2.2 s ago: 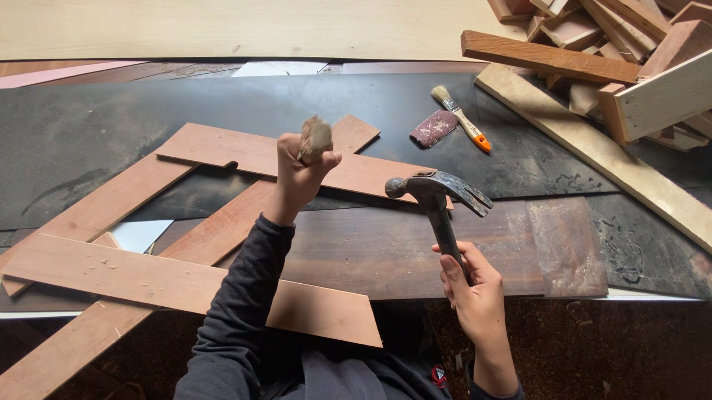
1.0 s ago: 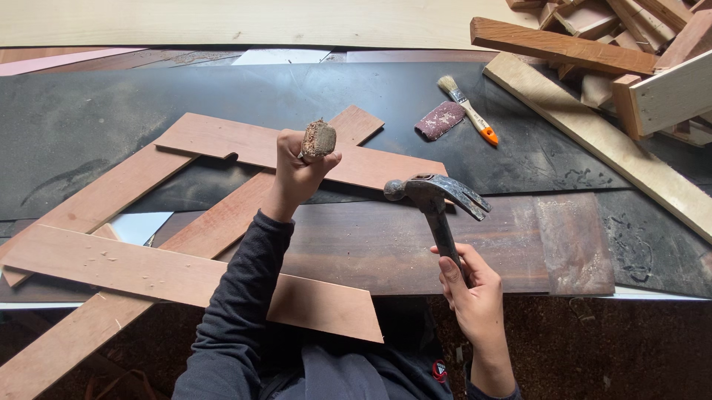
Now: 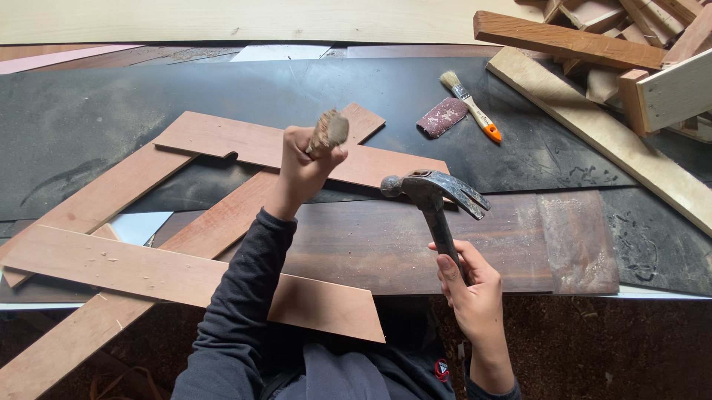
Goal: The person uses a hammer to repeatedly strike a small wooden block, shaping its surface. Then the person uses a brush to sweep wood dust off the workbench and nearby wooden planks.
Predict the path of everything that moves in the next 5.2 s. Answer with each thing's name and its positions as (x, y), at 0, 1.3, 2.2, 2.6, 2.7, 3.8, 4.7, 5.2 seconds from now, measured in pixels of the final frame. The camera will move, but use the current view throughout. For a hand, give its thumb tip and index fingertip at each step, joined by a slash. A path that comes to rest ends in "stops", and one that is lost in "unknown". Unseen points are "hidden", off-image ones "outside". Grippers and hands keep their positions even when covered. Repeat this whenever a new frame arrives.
claw hammer with black handle: (438, 226) (504, 199) (517, 202) (527, 191) (574, 203) (491, 212) (533, 230) (585, 222)
chisel with worn wooden handle: (311, 150) (330, 154) (338, 153) (342, 149) (340, 150) (373, 173) (430, 194) (472, 200)
left hand: (343, 146)/(319, 165) (367, 152)/(351, 166) (375, 152)/(363, 162) (375, 151)/(366, 157) (373, 152)/(361, 158) (409, 175)/(390, 177) (452, 202)/(447, 197) (495, 215)/(481, 205)
right hand: (438, 258)/(431, 247) (506, 250)/(488, 220) (497, 243)/(482, 219) (522, 232)/(505, 212) (532, 239)/(511, 213) (488, 238)/(487, 221) (533, 249)/(529, 237) (564, 211)/(581, 203)

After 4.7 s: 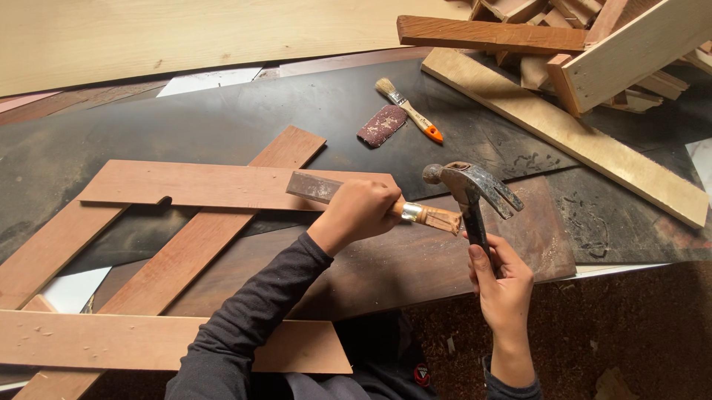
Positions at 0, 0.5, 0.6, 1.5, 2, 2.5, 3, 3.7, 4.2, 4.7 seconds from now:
claw hammer with black handle: (475, 226) (527, 208) (527, 204) (527, 190) stops
chisel with worn wooden handle: (375, 203) (421, 201) (428, 201) (453, 197) (454, 195) (451, 197) (454, 194) (440, 191) stops
small brush with orange-tipped handle: (408, 109) (408, 109) (408, 109) (408, 109) (408, 109) (408, 109) (411, 106) (436, 114) (394, 170) (355, 188)
left hand: (395, 210)/(388, 205) (440, 214)/(426, 206) (448, 215)/(434, 205) (472, 211)/(459, 201) (473, 213)/(469, 197) (466, 211)/(467, 198) (456, 204)/(461, 191) (432, 228)/(446, 200) (372, 234)/(378, 205) (318, 241)/(320, 212)
right hand: (472, 248)/(469, 235) (503, 202)/(517, 191) (503, 198)/(517, 187) (515, 190)/(525, 177) (515, 189)/(525, 174) (505, 172)/(513, 160) (429, 123)/(439, 105) (458, 123)/(461, 123) (418, 178)/(417, 172) (366, 179)/(368, 178)

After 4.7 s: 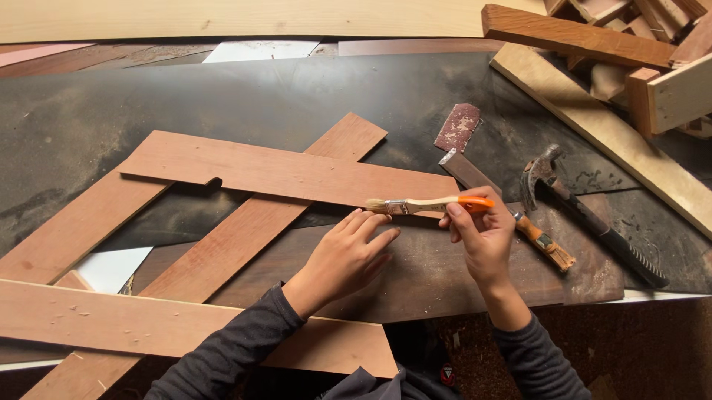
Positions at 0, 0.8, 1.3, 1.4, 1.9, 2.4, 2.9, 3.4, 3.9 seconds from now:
small brush with orange-tipped handle: (428, 206) (344, 138) (330, 157) (339, 124) (328, 159) (357, 153) (345, 161) (356, 164) (359, 164)
left hand: (386, 259)/(395, 230) (363, 272)/(369, 232) (366, 270)/(372, 227) (366, 272)/(373, 227) (364, 273)/(371, 222) (375, 274)/(367, 220) (376, 279)/(368, 222) (367, 274)/(361, 217) (362, 266)/(358, 214)
right hand: (454, 205)/(454, 202) (350, 129)/(358, 125) (340, 140)/(348, 135) (341, 135)/(349, 129) (335, 147)/(345, 142) (346, 154)/(359, 149) (350, 152)/(360, 148) (365, 156)/(371, 150) (367, 154)/(374, 147)

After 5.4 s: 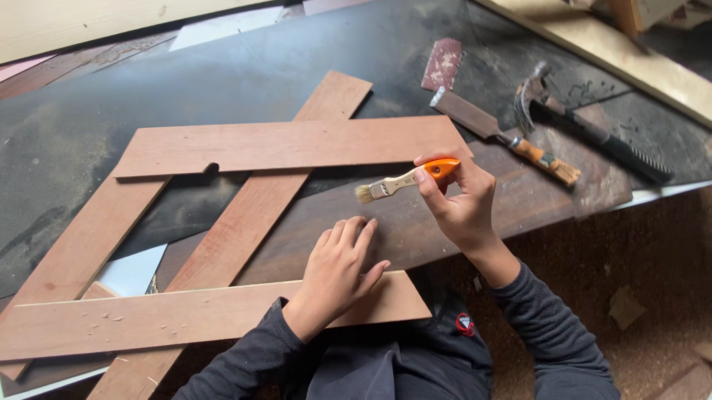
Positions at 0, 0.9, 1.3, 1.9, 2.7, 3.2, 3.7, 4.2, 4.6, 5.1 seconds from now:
small brush with orange-tipped handle: (407, 180) (498, 237) (579, 266) (518, 278) (446, 259) (636, 268) (428, 247) (604, 250) (551, 249) (468, 244)
left hand: (385, 264)/(370, 221) (422, 292)/(401, 269) (446, 326)/(421, 276) (451, 333)/(446, 308) (446, 324)/(438, 303) (450, 328)/(442, 294) (448, 326)/(443, 290) (451, 326)/(441, 295) (454, 323)/(444, 294) (453, 313)/(446, 288)
right hand: (419, 170)/(423, 163) (523, 226)/(529, 223) (601, 265)/(607, 260) (543, 278)/(549, 271) (469, 255)/(473, 246) (651, 266)/(657, 264) (448, 244)/(449, 235) (629, 240)/(632, 242) (580, 244)/(578, 241) (484, 235)/(489, 232)

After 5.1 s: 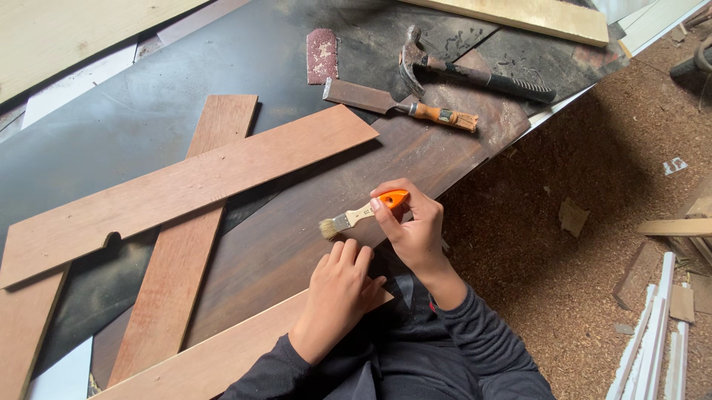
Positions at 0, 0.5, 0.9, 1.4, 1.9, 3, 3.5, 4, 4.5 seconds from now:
small brush with orange-tipped handle: (363, 212) (405, 194) (453, 172) (359, 216) (449, 160) (539, 163) (404, 208) (509, 177) (472, 189)
left hand: (382, 281)/(367, 260) (356, 247)/(342, 210) (327, 213)/(317, 171) (294, 204)/(309, 165) (294, 205)/(311, 169) (301, 206)/(314, 167) (331, 215)/(332, 174) (331, 212)/(330, 168) (322, 201)/(319, 160)
right hand: (373, 198)/(378, 193) (423, 181)/(426, 175) (469, 167)/(473, 160) (374, 206)/(376, 199) (465, 157)/(470, 153) (556, 160)/(558, 156) (425, 198)/(426, 193) (529, 169)/(533, 166) (501, 183)/(499, 179)

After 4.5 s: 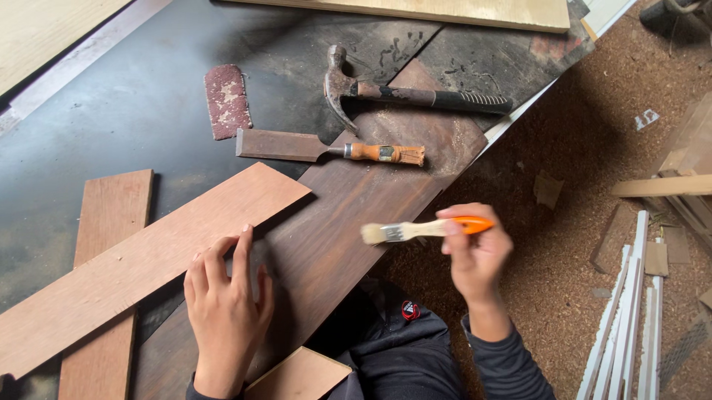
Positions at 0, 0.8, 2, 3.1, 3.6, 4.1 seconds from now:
small brush with orange-tipped handle: (427, 229) (432, 230) (527, 192) (291, 260) (504, 168) (338, 215)
left hand: (259, 272)/(243, 228) (272, 273)/(255, 232) (350, 290)/(354, 246) (316, 299)/(307, 266) (315, 301)/(308, 265) (307, 300)/(300, 266)
right hand: (458, 220)/(456, 213) (464, 218)/(457, 214) (550, 194)/(555, 187) (307, 250)/(310, 237) (515, 160)/(520, 156) (357, 211)/(361, 203)

